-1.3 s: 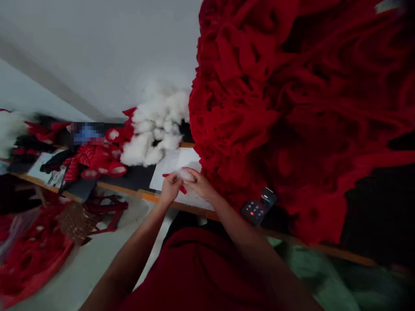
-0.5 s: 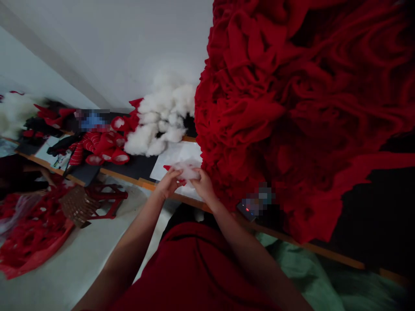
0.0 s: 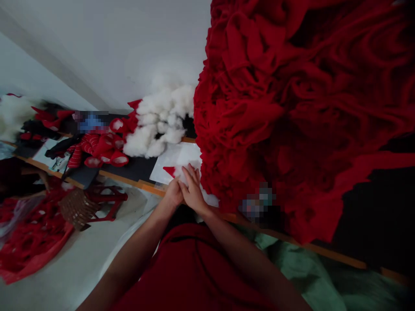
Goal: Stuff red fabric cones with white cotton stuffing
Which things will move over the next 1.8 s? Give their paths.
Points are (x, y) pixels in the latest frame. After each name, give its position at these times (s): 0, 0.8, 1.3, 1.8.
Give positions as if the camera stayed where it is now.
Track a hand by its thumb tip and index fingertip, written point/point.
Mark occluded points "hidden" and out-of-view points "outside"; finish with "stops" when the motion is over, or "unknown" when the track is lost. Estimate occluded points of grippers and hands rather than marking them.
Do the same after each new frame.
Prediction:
red fabric cone: (170, 172) (181, 171) (181, 172) (186, 165)
wad of white cotton stuffing: (186, 174) (200, 182) (196, 178) hidden
left hand: (186, 175)/(190, 172) (188, 177)/(187, 177) (180, 175)/(181, 176) (183, 170)/(181, 164)
right hand: (184, 183)/(183, 168) (205, 184)/(206, 181) (195, 179)/(195, 175) (187, 174)/(184, 172)

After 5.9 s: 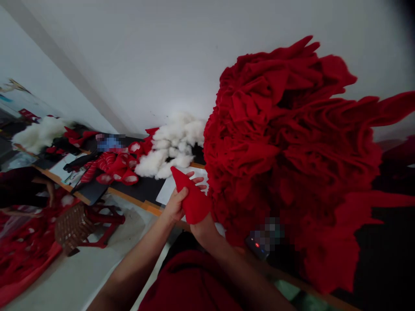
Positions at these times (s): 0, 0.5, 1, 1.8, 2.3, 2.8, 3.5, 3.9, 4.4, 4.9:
red fabric cone: (192, 198) (191, 193) (192, 190) (167, 196) (183, 171) (185, 168) (188, 176) (192, 175) stops
wad of white cotton stuffing: hidden hidden hidden hidden hidden (202, 182) (202, 188) (187, 196) (197, 192) (196, 191)
left hand: (187, 187)/(193, 174) (186, 180)/(192, 178) (186, 181)/(193, 183) (165, 186)/(171, 188) (183, 166)/(186, 167) (182, 158)/(187, 162) (183, 166)/(190, 168) (187, 169)/(196, 171) (190, 172)/(198, 174) (188, 174)/(195, 174)

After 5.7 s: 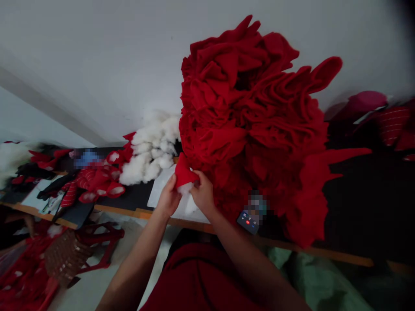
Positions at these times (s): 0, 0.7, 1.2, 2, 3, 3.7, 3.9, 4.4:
red fabric cone: (185, 173) (178, 183) (178, 181) (179, 178) (182, 183) (182, 182) (183, 182) (177, 185)
wad of white cotton stuffing: (185, 187) (180, 194) (181, 191) (182, 190) hidden hidden hidden (180, 203)
left hand: (175, 176)/(179, 171) (171, 190)/(171, 186) (172, 188)/(170, 182) (175, 188)/(174, 183) (176, 192)/(174, 185) (174, 193)/(173, 181) (178, 194)/(177, 182) (167, 177)/(175, 177)
right hand: (193, 187)/(190, 173) (186, 188)/(182, 183) (181, 193)/(181, 180) (186, 184)/(188, 177) (187, 190)/(185, 179) stops

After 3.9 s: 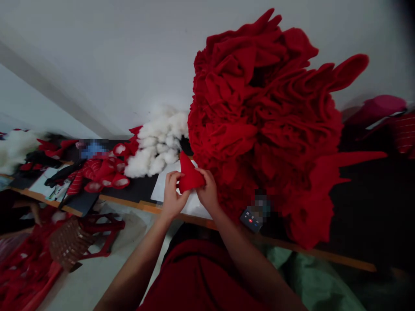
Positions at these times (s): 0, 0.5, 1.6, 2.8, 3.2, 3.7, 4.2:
red fabric cone: (190, 175) (184, 178) (181, 172) (182, 175) (182, 174) (182, 176) (189, 172)
wad of white cotton stuffing: hidden (187, 195) hidden hidden hidden (186, 185) hidden
left hand: (184, 187)/(184, 175) (175, 170)/(183, 170) (184, 169)/(185, 170) (177, 169)/(185, 169) (175, 167)/(183, 168) (176, 168)/(187, 170) (186, 181)/(182, 171)
right hand: (198, 184)/(195, 170) (195, 183)/(195, 172) (185, 189)/(179, 183) (189, 186)/(188, 173) (191, 186)/(188, 176) (192, 188)/(195, 173) (194, 182)/(195, 168)

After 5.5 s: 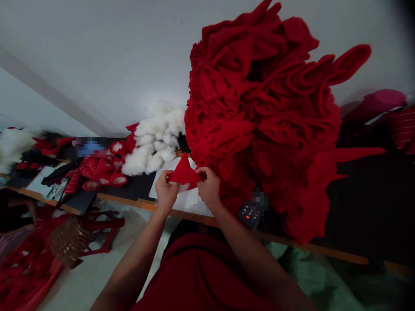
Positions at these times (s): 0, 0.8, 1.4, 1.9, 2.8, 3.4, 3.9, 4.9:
red fabric cone: (185, 173) (188, 173) (187, 174) (185, 175) (176, 172) (178, 175) (176, 175) (173, 175)
wad of white cotton stuffing: (185, 187) (186, 186) (188, 188) (187, 187) (185, 181) hidden hidden (179, 180)
left hand: (178, 180)/(178, 175) (181, 183)/(176, 177) (183, 187)/(181, 178) (184, 186)/(176, 177) (170, 167)/(178, 164) (174, 171)/(186, 170) (174, 171)/(182, 173) (165, 166)/(180, 170)
right hand: (196, 178)/(195, 173) (194, 181)/(193, 172) (199, 185)/(194, 175) (194, 182)/(191, 175) (191, 191)/(184, 185) (180, 190)/(172, 177) (179, 195)/(169, 184) (181, 191)/(173, 184)

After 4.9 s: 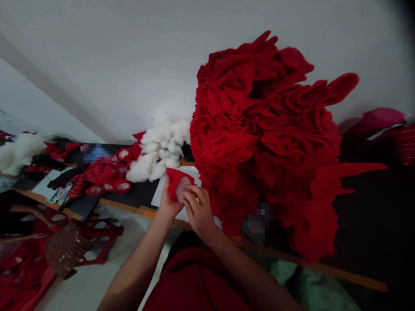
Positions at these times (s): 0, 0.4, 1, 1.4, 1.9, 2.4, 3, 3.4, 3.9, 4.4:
red fabric cone: (178, 182) (181, 182) (182, 178) (186, 181) (184, 184) (190, 184) (185, 182) (173, 182) (175, 183) (177, 177)
wad of white cotton stuffing: (184, 187) (186, 189) (183, 186) (185, 195) (184, 195) (190, 194) (191, 193) (176, 199) (174, 193) (175, 189)
left hand: (170, 173)/(185, 178) (169, 174)/(181, 175) (179, 187)/(173, 183) (182, 191)/(181, 185) (181, 195)/(180, 188) (181, 193)/(180, 190) (171, 181)/(181, 182) (166, 174)/(176, 175) (168, 176)/(177, 178) (168, 171)/(178, 173)
right hand: (185, 198)/(178, 191) (186, 195)/(195, 175) (187, 191)/(189, 178) (192, 192)/(190, 188) (190, 194)/(189, 187) (196, 193)/(197, 183) (192, 189)/(193, 183) (184, 199)/(175, 188) (178, 194)/(174, 186) (179, 187)/(173, 181)

